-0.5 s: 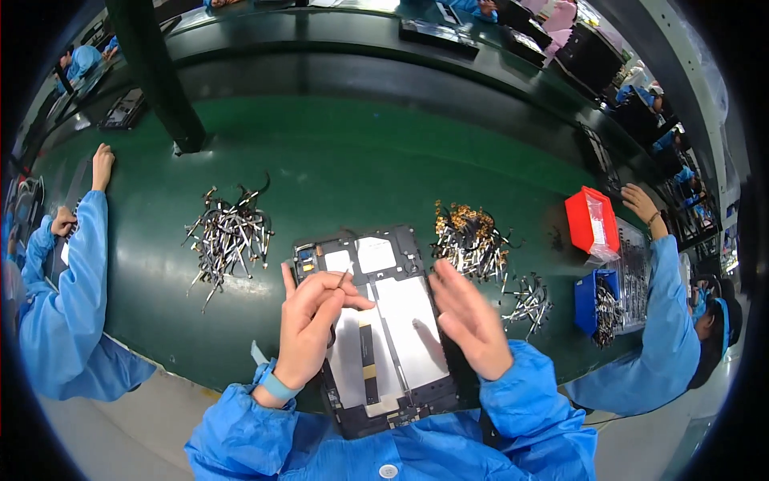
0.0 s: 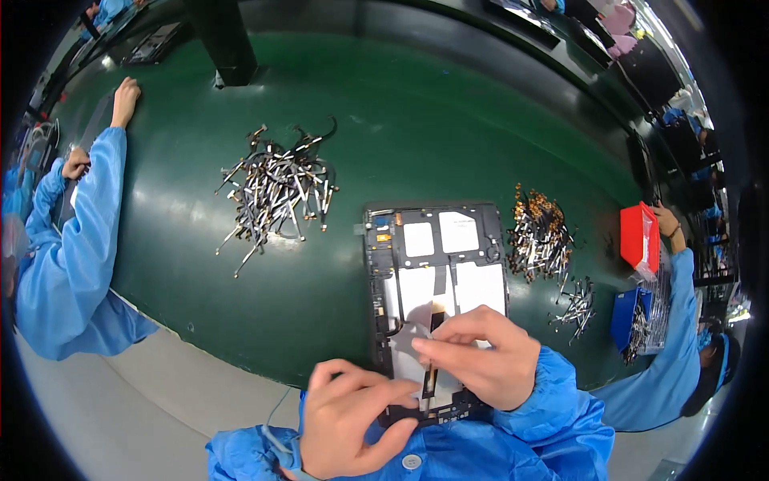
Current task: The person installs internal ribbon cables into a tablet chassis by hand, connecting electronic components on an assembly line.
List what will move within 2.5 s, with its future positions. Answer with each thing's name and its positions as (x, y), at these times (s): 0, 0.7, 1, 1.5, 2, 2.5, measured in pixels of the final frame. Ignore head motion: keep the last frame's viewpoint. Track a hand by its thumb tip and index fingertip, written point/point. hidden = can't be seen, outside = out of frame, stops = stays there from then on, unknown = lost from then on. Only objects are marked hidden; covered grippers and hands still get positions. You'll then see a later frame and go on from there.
thin black ribbon cable: (423, 349) (402, 336) (405, 333) (403, 333) (405, 334) (408, 315)
left hand: (411, 411)/(416, 397) (389, 380)/(374, 352) (391, 379)/(371, 356) (394, 380)/(369, 356) (423, 391)/(415, 380) (436, 383)/(405, 362)
right hand: (445, 357)/(417, 343) (417, 339)/(404, 322) (415, 336)/(403, 317) (414, 335)/(398, 318) (415, 335)/(400, 316) (416, 315)/(415, 297)

